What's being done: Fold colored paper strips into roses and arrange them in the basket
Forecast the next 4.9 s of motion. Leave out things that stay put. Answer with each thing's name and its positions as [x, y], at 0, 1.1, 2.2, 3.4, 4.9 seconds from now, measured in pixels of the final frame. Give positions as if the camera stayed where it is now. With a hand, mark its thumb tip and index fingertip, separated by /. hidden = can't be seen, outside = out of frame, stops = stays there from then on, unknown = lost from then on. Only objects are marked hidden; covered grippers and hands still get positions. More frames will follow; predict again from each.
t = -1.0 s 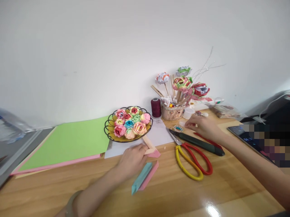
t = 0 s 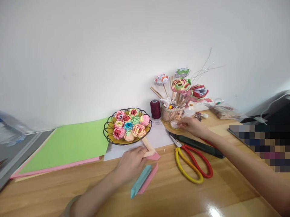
stack of green and peach folded paper strips: hidden [149, 150] [148, 154] [132, 137] [129, 148]
blue folded paper strip: [141, 181] [141, 181] [141, 181] [154, 151] [155, 169]
pink folded paper strip: [148, 179] [148, 179] [148, 179] [148, 179] [144, 155]
pink folded paper strip: [154, 157] [154, 157] [154, 157] [154, 157] [154, 137]
left hand: [145, 155]/[147, 158] [153, 153]/[156, 157] [152, 154]/[150, 166] [132, 141]/[139, 142] [128, 146]/[134, 143]
right hand: [179, 126]/[177, 125] [163, 140]/[159, 134] [149, 150]/[150, 151] [154, 147]/[155, 154] [152, 153]/[152, 156]

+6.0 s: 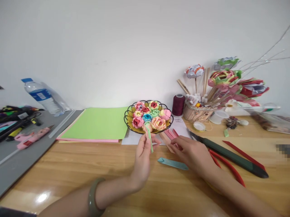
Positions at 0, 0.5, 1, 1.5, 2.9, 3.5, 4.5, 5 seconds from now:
stack of green and peach folded paper strips: [149, 137] [149, 137] [151, 141] [151, 142] [158, 143] [160, 145] [159, 145] [161, 149]
peach folded paper strip: [166, 140] [167, 143] [168, 143] hidden hidden [166, 142] [159, 141] [164, 147]
left hand: [149, 138]/[155, 136] [149, 138]/[154, 136] [152, 138]/[157, 138] [153, 137]/[157, 137] [157, 142]/[161, 142] [161, 143]/[165, 142] [165, 145]/[168, 149] [164, 144]/[168, 144]
right hand: [173, 144]/[174, 148] [174, 151]/[175, 156] [183, 137]/[183, 138] [173, 144]/[171, 141] [175, 146]/[168, 142] [170, 152]/[169, 152] [168, 156]/[159, 153] [165, 166]/[161, 149]

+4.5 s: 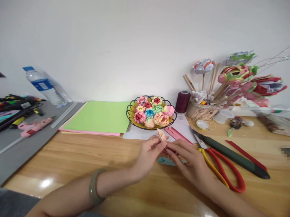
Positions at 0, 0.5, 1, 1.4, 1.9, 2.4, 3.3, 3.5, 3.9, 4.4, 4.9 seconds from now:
stack of green and peach folded paper strips: [163, 140] [163, 144] [157, 146] [158, 150] [159, 155] stops
peach folded paper strip: [162, 136] [166, 143] [160, 146] [164, 152] [165, 155] stops
pink paper rose with yellow center: [169, 110] [169, 110] [168, 110] [178, 101] [163, 136] [167, 136] [168, 137] [167, 137] [167, 138] [166, 137] [166, 141]
left hand: [168, 141]/[170, 145] [167, 140]/[170, 140] [164, 141]/[165, 141] [168, 140]/[170, 146] [157, 120]/[171, 126] [161, 130]/[169, 125] [164, 134]/[167, 127] [163, 134]/[167, 126] [162, 134]/[169, 127] [160, 133]/[167, 125] [158, 129]/[169, 129]
right hand: [170, 152]/[161, 148] [166, 161]/[163, 145] [169, 113]/[169, 104] [175, 108]/[176, 93] [169, 142]/[163, 120] [178, 137]/[177, 137] [180, 137]/[175, 137] [180, 138]/[172, 135] [178, 136]/[174, 137] [176, 138]/[171, 135] [175, 130]/[178, 139]

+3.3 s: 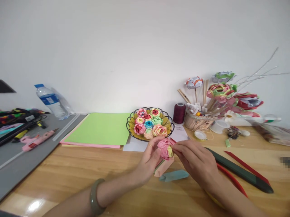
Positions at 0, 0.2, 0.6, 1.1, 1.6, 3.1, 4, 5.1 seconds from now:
pink paper rose with yellow center: [165, 149] [165, 149] [165, 150] [164, 149] [163, 152] [158, 155] [159, 157] [158, 153]
left hand: [161, 146]/[164, 138] [160, 146]/[164, 138] [160, 146]/[166, 139] [158, 145]/[164, 136] [156, 141]/[166, 140] [151, 142]/[159, 147] [153, 143]/[161, 148] [150, 139]/[164, 144]
right hand: [177, 149]/[172, 149] [177, 149]/[169, 147] [175, 147]/[171, 148] [173, 150]/[168, 147] [172, 142]/[175, 150] [165, 156]/[165, 168] [164, 160]/[162, 170] [171, 167]/[161, 160]

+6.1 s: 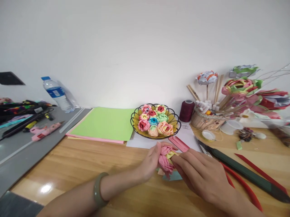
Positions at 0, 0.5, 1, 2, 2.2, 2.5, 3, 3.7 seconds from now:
pink paper rose with yellow center: [167, 159] [169, 161] [159, 155] [133, 111] [134, 109] [136, 109] [135, 108] [141, 124]
large peach paper rose: [165, 128] [165, 128] [168, 124] hidden hidden hidden [173, 118] [173, 118]
light green paper rose: [162, 118] [162, 118] [162, 118] [160, 126] [160, 124] [164, 126] stops
pink paper rose with red center: [144, 125] [144, 125] [144, 125] [144, 125] [144, 125] [144, 125] [145, 119] [147, 122]
left hand: [160, 140]/[176, 149] [172, 150]/[172, 151] [161, 138]/[162, 145] [137, 107]/[137, 108] [137, 105]/[136, 105] [140, 106]/[138, 106] [137, 102]/[136, 104] [142, 117]/[144, 120]
right hand: [179, 164]/[172, 161] [185, 145]/[180, 141] [163, 125]/[163, 116] [156, 133]/[154, 127] [154, 129]/[153, 124] [154, 114]/[150, 115] [146, 123]/[141, 117] [145, 127]/[142, 122]

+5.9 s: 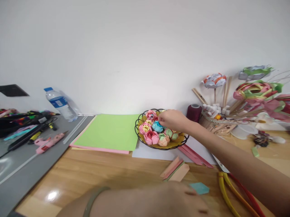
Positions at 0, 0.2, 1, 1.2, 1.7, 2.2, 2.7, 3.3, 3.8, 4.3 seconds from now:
blue paper rose: [157, 126] [160, 109] [172, 138] [173, 134] [174, 136] [177, 139] [175, 136] [177, 145] [178, 147] [177, 144]
right hand: [163, 120]/[161, 124] [167, 107]/[165, 109] [187, 135]/[184, 142] [186, 137]/[182, 142] [186, 139]/[181, 147] [185, 142]/[186, 151] [192, 136]/[190, 147] [192, 147]/[183, 149] [188, 150]/[187, 158] [179, 160]/[174, 129]

